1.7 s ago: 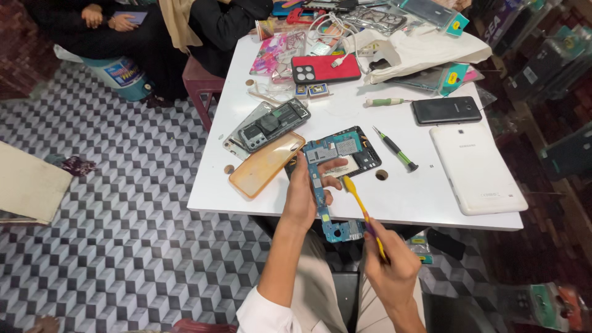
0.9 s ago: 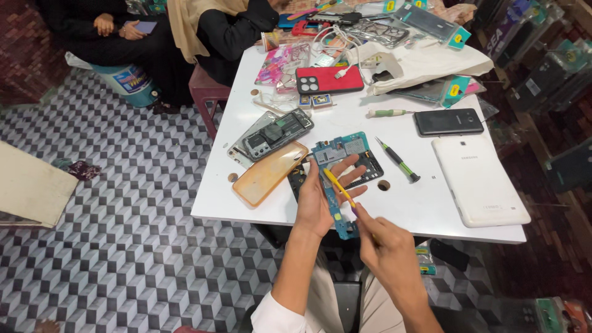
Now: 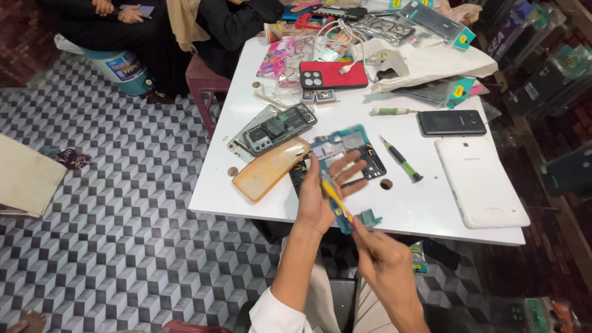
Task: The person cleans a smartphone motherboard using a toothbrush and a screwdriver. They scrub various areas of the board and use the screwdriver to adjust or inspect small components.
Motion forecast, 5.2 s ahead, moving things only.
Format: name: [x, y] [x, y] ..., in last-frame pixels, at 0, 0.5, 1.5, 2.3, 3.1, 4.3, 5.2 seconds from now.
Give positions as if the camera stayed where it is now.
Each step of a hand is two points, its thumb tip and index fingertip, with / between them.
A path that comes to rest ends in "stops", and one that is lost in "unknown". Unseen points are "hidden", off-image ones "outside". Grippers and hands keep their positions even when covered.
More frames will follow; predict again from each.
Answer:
blue U-shaped motherboard: [333, 191] [330, 191] [327, 194] [334, 190] [330, 189] [381, 189] [382, 189]
yellow and purple toothbrush: [352, 219] [353, 222] [361, 242] [355, 197] [383, 149] [478, 152] [484, 156]
left hand: [310, 154]/[350, 151] [307, 158]/[338, 149] [303, 160]/[330, 151] [314, 156]/[350, 154] [305, 157]/[334, 148] [356, 192]/[365, 171] [357, 194]/[355, 159]
right hand: [357, 241]/[356, 217] [358, 235]/[360, 218] [364, 257]/[365, 240] [361, 218]/[360, 200] [379, 169]/[389, 153] [432, 161]/[440, 171] [437, 165]/[443, 176]

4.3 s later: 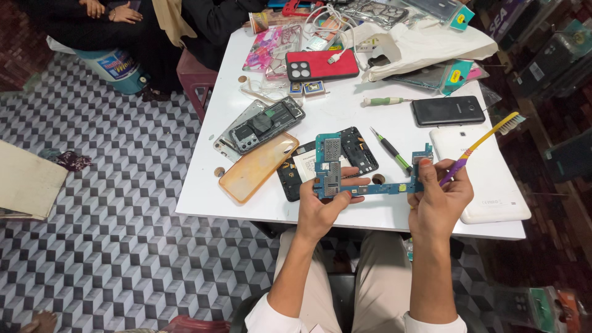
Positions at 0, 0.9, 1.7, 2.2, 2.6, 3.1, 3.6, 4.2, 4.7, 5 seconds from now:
blue U-shaped motherboard: [372, 189] [373, 189] [350, 166] [351, 166] [345, 165] [379, 154] [375, 167] [378, 170] [372, 166] [371, 165]
yellow and purple toothbrush: [474, 148] [479, 152] [419, 143] [423, 157] stops
green and black screwdriver: [392, 151] [392, 151] [392, 151] [376, 155] [429, 158] [429, 181] [406, 198] [396, 204] [386, 207] [375, 200]
left hand: [346, 192]/[355, 170] [347, 195]/[344, 158] [332, 177]/[332, 166] [322, 168]/[330, 164] [316, 172]/[323, 169] [346, 154]/[356, 152] [344, 164]/[355, 160] [345, 166]/[355, 164] [344, 166]/[353, 167] [340, 163]/[348, 163]
right hand: [426, 158]/[434, 168] [431, 162]/[438, 174] [408, 165]/[413, 154] [372, 169]/[377, 161] [451, 179]/[441, 165] [427, 182]/[432, 182] [401, 196]/[390, 185] [380, 194]/[377, 188] [369, 194]/[366, 187] [361, 194]/[362, 182]

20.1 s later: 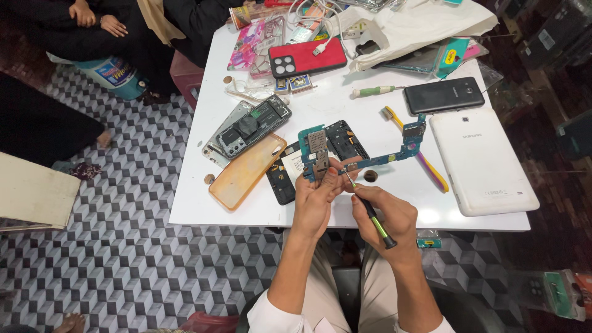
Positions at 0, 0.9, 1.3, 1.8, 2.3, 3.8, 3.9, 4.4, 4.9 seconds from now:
green and black screwdriver: [371, 211] [371, 211] [372, 211] [372, 211] [372, 211] [373, 213] [373, 212] [406, 211] [397, 214]
right hand: [357, 199]/[360, 189] [358, 200]/[360, 189] [358, 200]/[359, 191] [359, 200]/[360, 190] [358, 199]/[360, 192] [360, 201]/[360, 190] [360, 199]/[361, 191] [392, 194]/[397, 187] [382, 192]/[391, 186]

